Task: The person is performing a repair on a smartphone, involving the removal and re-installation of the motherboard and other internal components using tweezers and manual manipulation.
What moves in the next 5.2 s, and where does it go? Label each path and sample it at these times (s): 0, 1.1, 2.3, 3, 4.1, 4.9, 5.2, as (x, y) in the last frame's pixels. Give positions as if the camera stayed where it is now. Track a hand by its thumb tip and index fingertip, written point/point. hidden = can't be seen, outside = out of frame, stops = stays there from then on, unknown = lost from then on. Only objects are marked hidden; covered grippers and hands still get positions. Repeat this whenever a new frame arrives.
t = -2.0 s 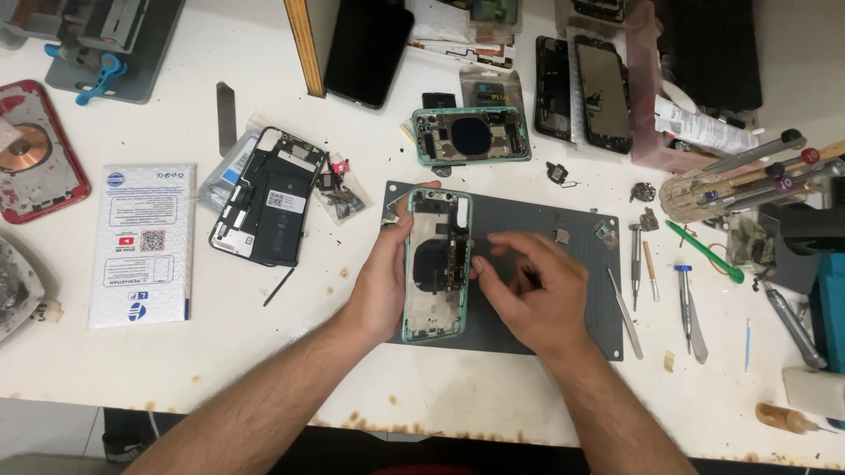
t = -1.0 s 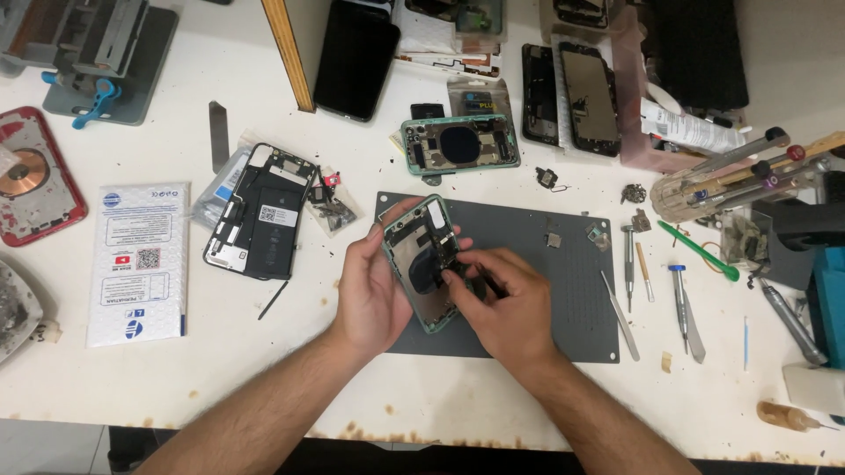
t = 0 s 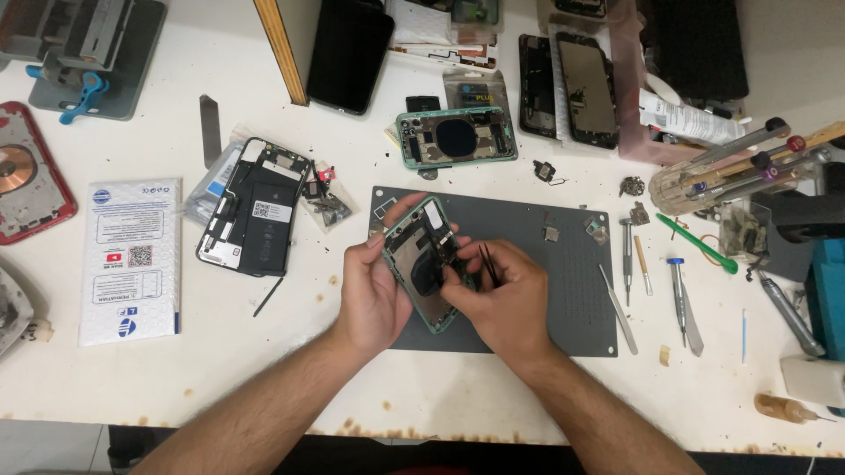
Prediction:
teal phone housing with motherboard: (425, 264) (439, 268) (442, 283) (443, 284) (450, 286) stops
black tweezers: (490, 267) (472, 289) (492, 302) (646, 295) (656, 313) stops
flat silver scalpel tool: (618, 309) (618, 309) (618, 309) (618, 309) (546, 287) (518, 244) (514, 248)
left hand: (377, 242)/(424, 198) (397, 228)/(365, 168) (437, 252)/(415, 231) (444, 253)/(410, 241) (441, 251)/(417, 238) stops
right hand: (442, 270)/(459, 253) (427, 323)/(475, 261) (446, 337)/(487, 266) (646, 304)/(655, 278) (561, 304)/(540, 280) (508, 248)/(497, 238) (503, 253)/(491, 242)

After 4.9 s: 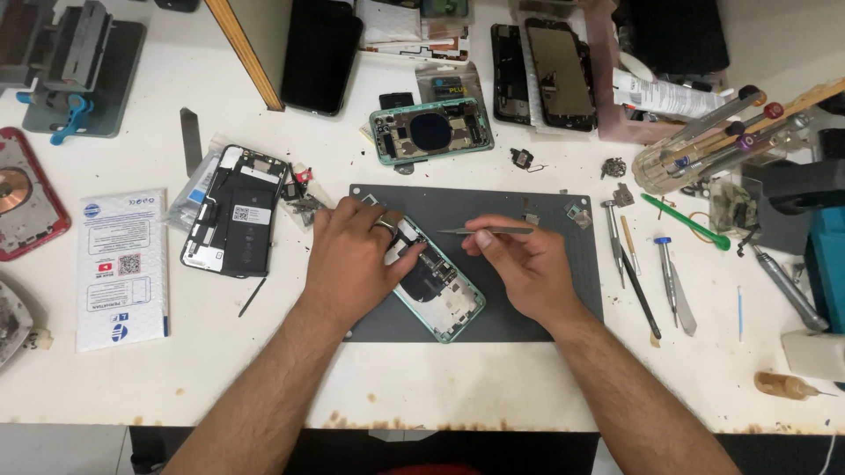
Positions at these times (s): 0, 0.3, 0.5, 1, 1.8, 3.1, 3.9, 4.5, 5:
flat silver scalpel tool: (488, 231) (485, 235) (476, 240) (470, 244) (461, 243) (446, 236) (447, 272) (442, 290) (455, 243)
right hand: (479, 235)/(469, 226) (475, 240)/(463, 230) (468, 243)/(455, 236) (458, 248)/(446, 238) (449, 246)/(438, 239) (437, 240)/(426, 241) (438, 266)/(428, 257) (430, 280)/(418, 270) (449, 242)/(435, 240)

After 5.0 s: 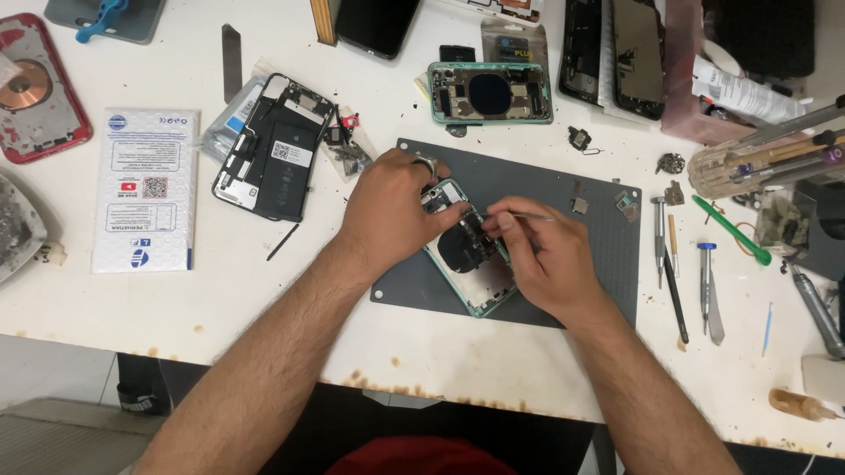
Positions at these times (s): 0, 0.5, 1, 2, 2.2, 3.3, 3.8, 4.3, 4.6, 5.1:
flat silver scalpel tool: (515, 216) (503, 205) (502, 204) (516, 221) (523, 228) (528, 229) (524, 221) (514, 209) (516, 235) (512, 204)
right hand: (507, 215)/(490, 210) (495, 207)/(482, 208) (489, 207)/(481, 210) (500, 220)/(490, 213) (506, 223)/(494, 218) (514, 225)/(506, 213) (507, 215)/(498, 209) (497, 205)/(485, 209) (498, 230)/(489, 222) (493, 201)/(484, 204)

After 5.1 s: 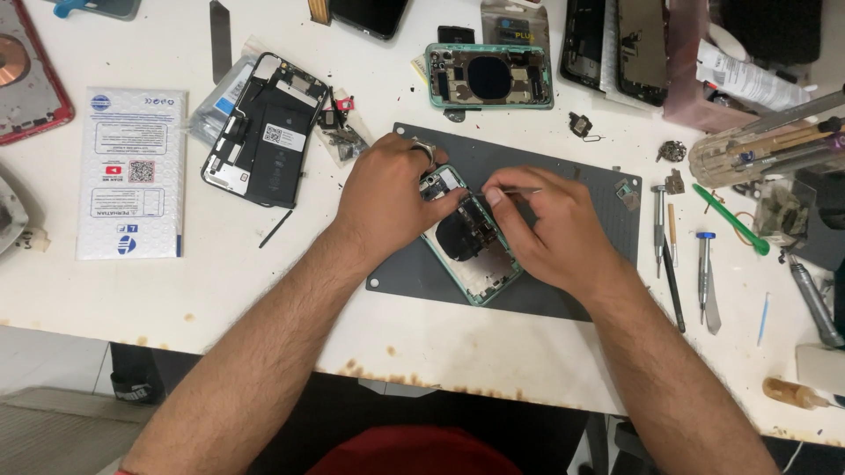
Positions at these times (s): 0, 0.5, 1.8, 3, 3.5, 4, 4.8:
flat silver scalpel tool: (512, 190) (516, 222) (520, 212) (513, 201) (520, 223) (521, 218) (556, 246)
left hand: (456, 193)/(438, 164) (456, 192)/(438, 163) (458, 194)/(440, 166) (458, 194)/(440, 167) (463, 195)/(442, 171) (460, 197)/(439, 173) (453, 274)/(438, 215)
right hand: (494, 187)/(484, 190) (498, 214)/(485, 208) (505, 205)/(489, 199) (493, 195)/(480, 196) (504, 219)/(490, 204) (504, 215)/(489, 205) (542, 244)/(524, 232)

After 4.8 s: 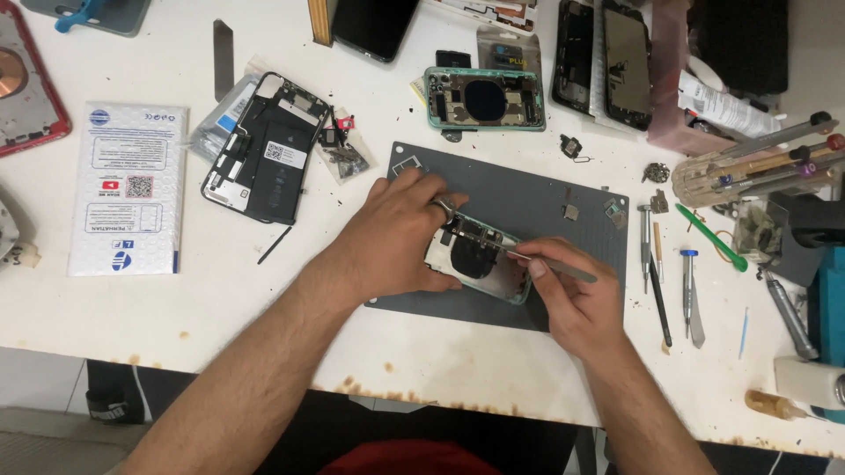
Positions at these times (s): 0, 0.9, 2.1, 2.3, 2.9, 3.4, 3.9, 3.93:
flat silver scalpel tool: (551, 264) (532, 265) (514, 287) (511, 287) (508, 287) (501, 290) stops
left hand: (451, 290)/(436, 232) (447, 241)/(431, 239) (460, 240)/(439, 234) (458, 239)/(445, 229) (457, 236)/(454, 221) (457, 234)/(451, 223) stops
right hand: (537, 262)/(520, 250) (516, 260)/(503, 251) (496, 281)/(490, 269) (494, 279)/(486, 266) (492, 277)/(483, 266) stops

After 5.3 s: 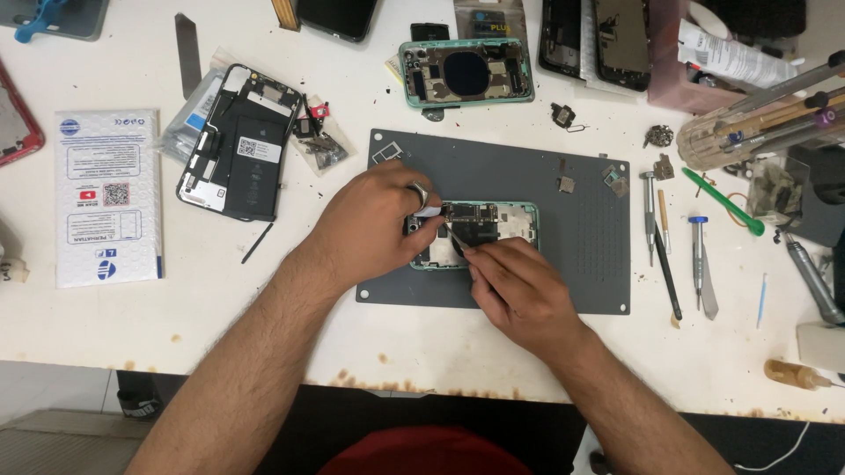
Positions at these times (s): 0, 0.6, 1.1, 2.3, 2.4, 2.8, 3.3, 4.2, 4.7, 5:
flat silver scalpel tool: (475, 269) (461, 252) (459, 248) (462, 248) (462, 249) (462, 248) (484, 251) (456, 237) stops
left hand: (442, 220)/(424, 215) (441, 220)/(435, 206) stops
right hand: (471, 263)/(461, 254) (467, 271)/(455, 258) (470, 272)/(456, 258) (472, 275)/(453, 257) (469, 275)/(452, 257) (473, 271)/(461, 254) (503, 272)/(492, 247) (475, 262)/(467, 244) (462, 276)/(459, 243) (464, 265)/(464, 244)

